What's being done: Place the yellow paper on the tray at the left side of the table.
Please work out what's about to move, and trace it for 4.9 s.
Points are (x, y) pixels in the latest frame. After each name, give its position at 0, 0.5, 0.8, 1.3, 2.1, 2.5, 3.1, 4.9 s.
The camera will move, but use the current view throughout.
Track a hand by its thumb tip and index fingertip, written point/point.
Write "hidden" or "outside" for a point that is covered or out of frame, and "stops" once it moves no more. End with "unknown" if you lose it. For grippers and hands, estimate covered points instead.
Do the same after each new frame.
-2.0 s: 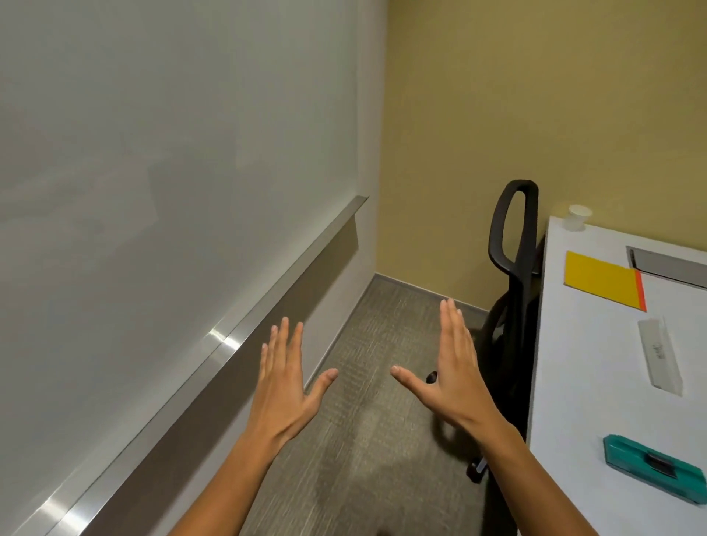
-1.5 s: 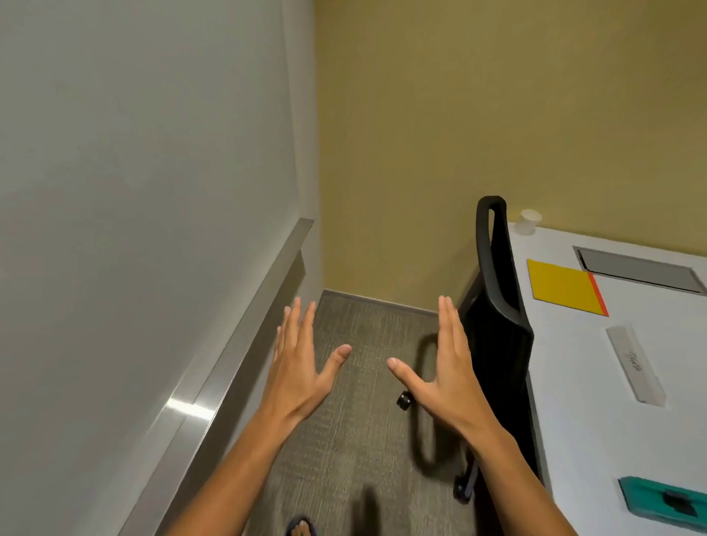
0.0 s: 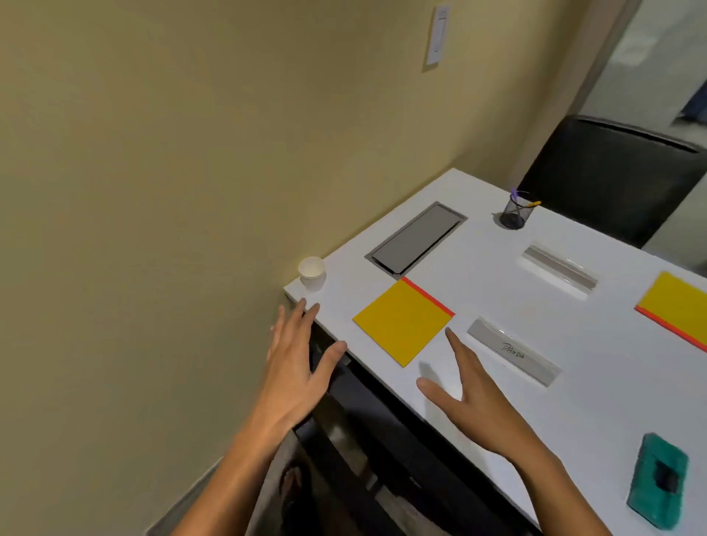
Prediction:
yellow notepad with red binding: (403, 320) (403, 320) (403, 320) (403, 320) (398, 326) (393, 320) (403, 283) (409, 221)
left hand: (339, 340)/(316, 301) (345, 289)/(341, 258) (361, 307)/(356, 274) (375, 296)/(372, 280) (377, 306)/(377, 308) (374, 301)/(372, 297) (375, 235)/(383, 236) (376, 216)/(376, 214)
right hand: (422, 378)/(448, 323) (425, 307)/(472, 280) (434, 314)/(482, 293) (422, 319)/(456, 318) (399, 327)/(416, 353) (393, 332)/(405, 347) (429, 294)/(438, 280) (409, 236)/(419, 230)

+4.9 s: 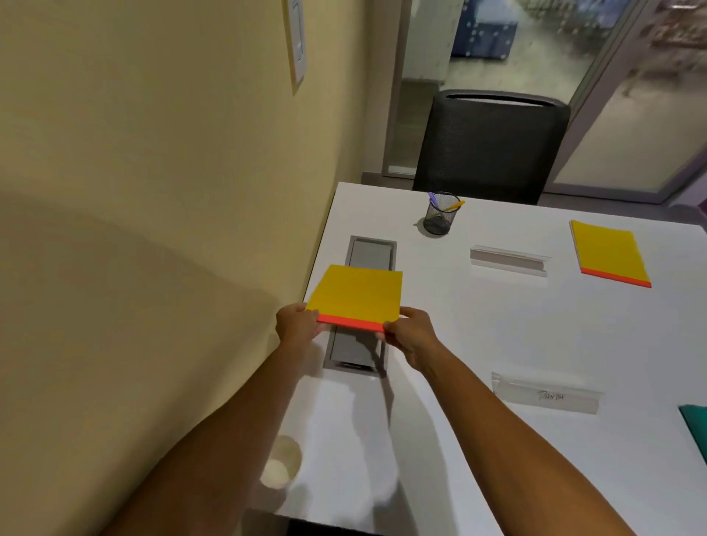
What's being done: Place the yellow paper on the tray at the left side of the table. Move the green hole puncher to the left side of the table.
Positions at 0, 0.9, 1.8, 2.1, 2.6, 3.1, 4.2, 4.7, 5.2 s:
yellow notepad with red binding: (357, 296) (340, 294) stops
green hole puncher: (697, 427) (697, 427) (697, 427) (697, 427) (697, 427) (697, 427) (697, 427) (697, 427) outside
left hand: (316, 317)/(309, 308) (307, 333)/(307, 321) (362, 351)/(355, 332) (436, 405)/(427, 378) outside/(621, 484) outside outside outside outside
right hand: (382, 330)/(386, 313) (359, 340)/(361, 331) (407, 374)/(408, 358) (497, 445)/(489, 418) outside outside outside outside outside/(706, 408)

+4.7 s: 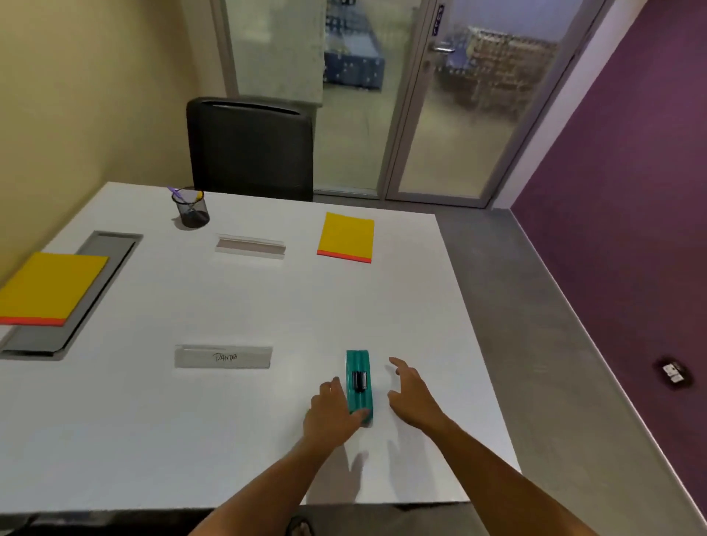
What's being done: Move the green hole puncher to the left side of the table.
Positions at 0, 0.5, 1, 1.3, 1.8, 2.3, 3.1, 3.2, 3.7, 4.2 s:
green hole puncher: (359, 384) (358, 381) (358, 395) (352, 403) (291, 393) outside outside outside outside outside
left hand: (370, 410)/(338, 380) (378, 400)/(339, 387) (373, 411)/(351, 406) (365, 418)/(342, 410) (301, 428)/(261, 409) outside outside outside outside outside
right hand: (391, 394)/(390, 359) (377, 384)/(354, 349) (374, 390)/(354, 368) (370, 402)/(350, 371) (319, 390)/(301, 342) outside/(134, 458) outside outside outside outside

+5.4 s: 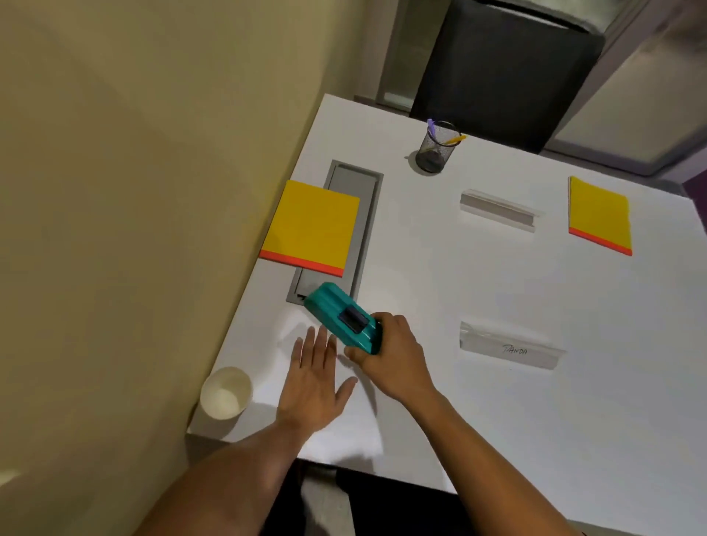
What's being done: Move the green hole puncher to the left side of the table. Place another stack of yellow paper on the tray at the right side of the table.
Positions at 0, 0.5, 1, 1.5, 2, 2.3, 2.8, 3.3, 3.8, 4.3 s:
green hole puncher: (345, 317) (263, 292) (256, 300) (256, 300) (256, 300) (256, 300) (256, 300) hidden hidden hidden
right hand: (343, 348)/(365, 321) (244, 307)/(286, 291) (336, 316)/(351, 291) (377, 421)/(389, 380) (433, 467)/(453, 409) outside/(576, 512) outside unknown

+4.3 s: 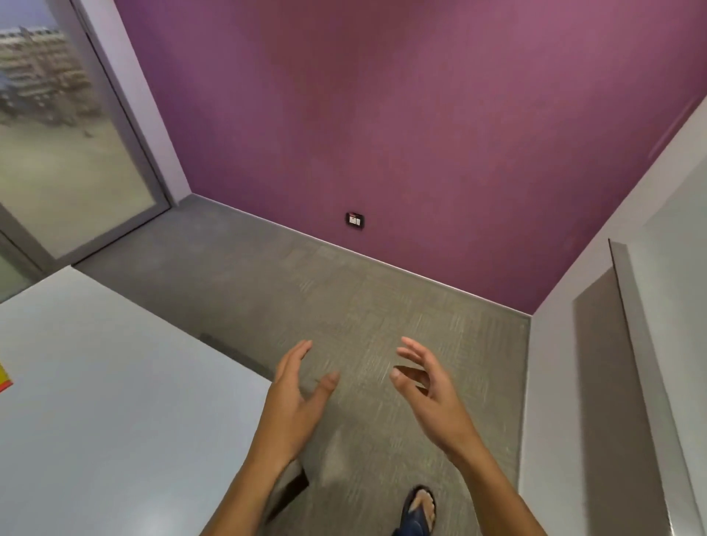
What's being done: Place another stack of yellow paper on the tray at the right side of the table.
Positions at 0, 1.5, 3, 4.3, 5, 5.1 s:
yellow notepad with red binding: (4, 378) (4, 378) (4, 378) (4, 378) outside outside
left hand: (337, 370)/(313, 335) (217, 185)/(194, 191) outside outside outside outside/(0, 365)
right hand: (395, 370)/(402, 336) (234, 182)/(226, 175) outside outside outside outside

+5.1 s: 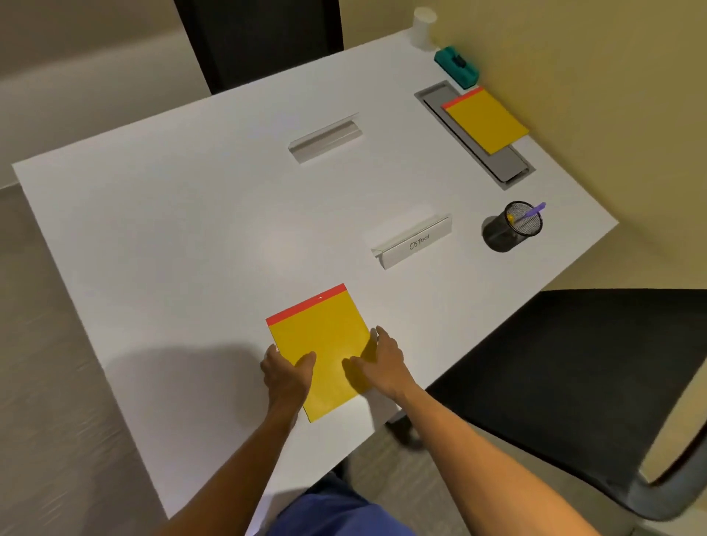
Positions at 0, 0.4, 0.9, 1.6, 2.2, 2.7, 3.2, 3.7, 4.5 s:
yellow notepad with red binding: (321, 350) (335, 374) (380, 430) outside outside outside outside outside (656, 158)
left hand: (314, 357)/(281, 353) (302, 358)/(296, 371) (344, 414)/(349, 409) outside outside outside outside outside (651, 180)/(637, 157)
right hand: (348, 359)/(371, 340) (360, 379)/(378, 367) (424, 455)/(429, 445) outside outside outside outside outside outside

